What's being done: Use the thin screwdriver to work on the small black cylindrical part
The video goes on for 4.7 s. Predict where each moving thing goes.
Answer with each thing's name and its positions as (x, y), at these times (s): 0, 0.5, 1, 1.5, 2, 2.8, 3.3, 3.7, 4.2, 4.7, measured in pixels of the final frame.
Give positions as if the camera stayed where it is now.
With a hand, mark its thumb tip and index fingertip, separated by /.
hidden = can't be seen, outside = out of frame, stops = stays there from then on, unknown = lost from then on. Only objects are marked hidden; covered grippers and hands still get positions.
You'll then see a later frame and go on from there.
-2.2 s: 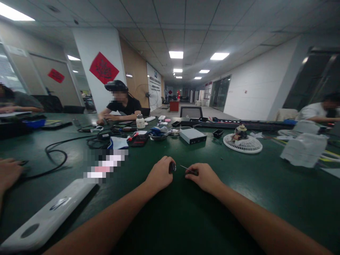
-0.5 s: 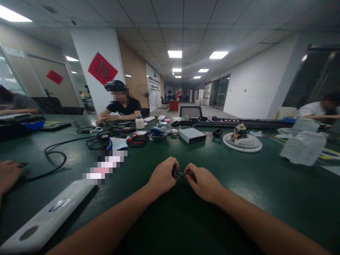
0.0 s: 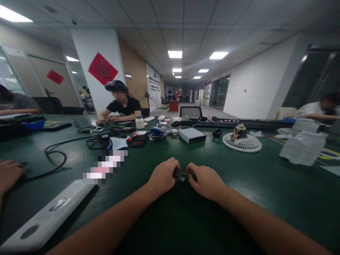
small black cylindrical part: (176, 173) (173, 169) (177, 173) (178, 174) (175, 169) (176, 171) (173, 167) (173, 167) (178, 175) (178, 176)
thin screwdriver: (189, 175) (186, 179) (190, 168) (189, 169) (190, 172) (190, 172) (191, 169) (187, 177) (192, 167) (191, 169)
tiny dark metal insert: (182, 178) hidden hidden hidden hidden hidden (179, 189) (181, 181) (184, 172) hidden
left hand: (174, 174)/(179, 172) (170, 173)/(176, 169) (179, 176)/(185, 172) (182, 179)/(188, 173) (175, 172)/(179, 168) (175, 172)/(182, 170) (172, 169)/(177, 166) (172, 171)/(177, 166) (182, 180)/(187, 174) (181, 180)/(187, 174)
right hand: (191, 176)/(188, 174) (184, 187)/(186, 183) (186, 174)/(183, 171) (185, 174)/(187, 172) (190, 172)/(186, 172) (191, 174)/(187, 174) (188, 175)/(188, 176) (183, 184)/(181, 183) (187, 174)/(187, 174) (185, 176)/(186, 173)

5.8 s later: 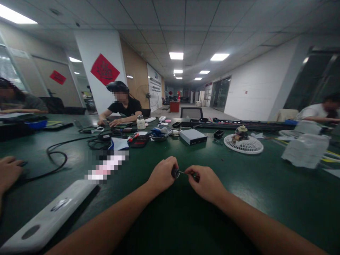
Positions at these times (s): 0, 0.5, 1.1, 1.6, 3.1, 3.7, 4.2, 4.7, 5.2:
thin screwdriver: (190, 174) (189, 177) (190, 175) (192, 168) (189, 176) (189, 177) (188, 178) (189, 178) (188, 171)
left hand: (172, 173)/(176, 171) (173, 173)/(176, 172) (171, 175)/(174, 170) (181, 179)/(181, 176) (175, 174)/(181, 174) (174, 175)/(180, 176) (175, 177)/(179, 177) (172, 173)/(177, 173) (171, 172)/(172, 171)
right hand: (190, 177)/(184, 175) (189, 179)/(184, 178) (183, 184)/(189, 184) (187, 174)/(184, 172) (188, 177)/(184, 177) (188, 178)/(183, 177) (188, 180)/(182, 179) (191, 181)/(187, 180) (186, 174)/(185, 176)

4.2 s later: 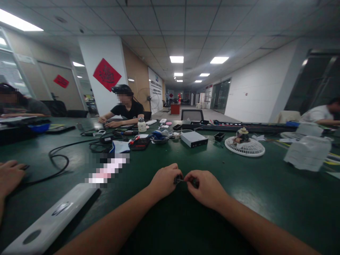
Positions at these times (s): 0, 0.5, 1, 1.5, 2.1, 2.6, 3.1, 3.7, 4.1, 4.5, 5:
small black cylindrical part: (177, 180) (177, 179) (174, 173) (179, 176) (181, 181) (174, 174) (176, 176) stops
thin screwdriver: (190, 181) (190, 182) (190, 174) (195, 169) (193, 172) (191, 176) (190, 180) stops
tiny dark metal insert: hidden (179, 180) (181, 184) (186, 174) hidden hidden hidden hidden hidden hidden (184, 185)
left hand: (176, 180)/(181, 181) (173, 177)/(179, 176) (172, 175)/(174, 174) (180, 181)/(180, 176) (187, 187)/(187, 182) (177, 176)/(176, 172) (175, 177)/(176, 174) stops
right hand: (189, 184)/(184, 183) (192, 185)/(188, 184) (188, 177)/(186, 179) (187, 178)/(186, 177) (187, 180)/(188, 180) (192, 178)/(188, 177) (190, 182)/(184, 181) (191, 181)/(186, 180) (190, 182)/(184, 182) (191, 180)/(185, 179) (194, 181)/(190, 180)

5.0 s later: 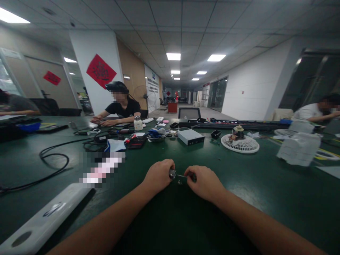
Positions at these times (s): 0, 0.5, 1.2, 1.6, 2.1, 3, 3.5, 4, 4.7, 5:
thin screwdriver: (188, 177) (183, 182) (189, 170) (188, 172) (187, 175) (189, 170) (189, 171) (190, 169) (187, 172) (186, 174)
left hand: (169, 174)/(173, 171) (168, 174)/(170, 171) (182, 186)/(183, 177) (181, 185)/(184, 179) (171, 174)/(172, 171) (169, 172)/(174, 170) (171, 172)/(174, 168) (182, 184)/(184, 174) (183, 186)/(185, 176) (182, 188)/(183, 178)
right hand: (189, 178)/(185, 177) (181, 190)/(181, 187) (185, 178)/(184, 177) (184, 178)/(185, 175) (189, 176)/(185, 176) (188, 178)/(186, 176) (185, 179)/(185, 177) (185, 176)/(185, 175) (183, 177)/(185, 177) (182, 179)/(183, 179)

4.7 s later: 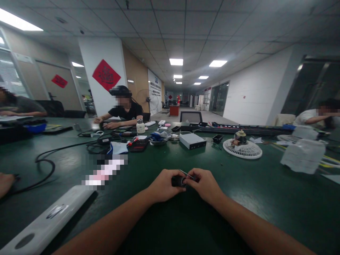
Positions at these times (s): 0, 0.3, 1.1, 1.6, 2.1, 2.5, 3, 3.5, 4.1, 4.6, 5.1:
small black cylindrical part: (177, 181) (178, 181) (173, 176) (174, 178) (174, 179) (170, 173) (178, 178) (179, 180) (174, 174) (176, 177) (173, 172)
thin screwdriver: (190, 176) (189, 179) (189, 179) (188, 180) (192, 178) (187, 183) (190, 174) (191, 176) (190, 177) (190, 180) (193, 172)
left hand: (185, 191)/(187, 180) (184, 192)/(185, 182) (176, 180)/(173, 174) (173, 179)/(174, 178) (169, 177)/(175, 177) (170, 175)/(172, 170) (183, 186)/(186, 177) (185, 189)/(187, 180) (176, 179)/(178, 172) (174, 178)/(177, 176) (171, 175)/(176, 170)
right hand: (186, 181)/(187, 181) (185, 183)/(186, 183) (189, 180)/(187, 181) (189, 181)/(186, 182) (193, 181)/(193, 182) (185, 187)/(187, 184) (187, 180)/(184, 178) (186, 182)/(188, 181) (190, 179)/(186, 179) (189, 183)/(183, 183) (193, 178)/(190, 176)

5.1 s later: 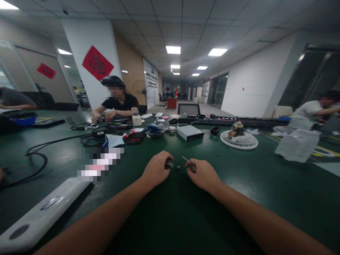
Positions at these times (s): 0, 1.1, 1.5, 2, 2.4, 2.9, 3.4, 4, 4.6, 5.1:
small black cylindrical part: (169, 163) (173, 167) (175, 169) (175, 170) (174, 169) (175, 169) (170, 166) stops
thin screwdriver: (190, 163) (188, 163) (187, 164) (184, 169) (186, 166) (186, 167) (185, 168) (185, 172) (185, 171) (186, 169)
left hand: (168, 167)/(173, 161) (175, 172)/(181, 164) (180, 177)/(184, 168) (179, 176)/(181, 168) (179, 176)/(181, 168) (181, 176)/(182, 167) (171, 168)/(173, 165) stops
right hand: (189, 169)/(186, 167) (184, 172)/(183, 170) (183, 170)/(182, 170) (183, 170)/(181, 170) (183, 169)/(183, 171) (183, 170)/(182, 170) (186, 170)/(184, 169) (183, 173)/(180, 173) (185, 173)/(181, 172) (185, 171)/(183, 170)

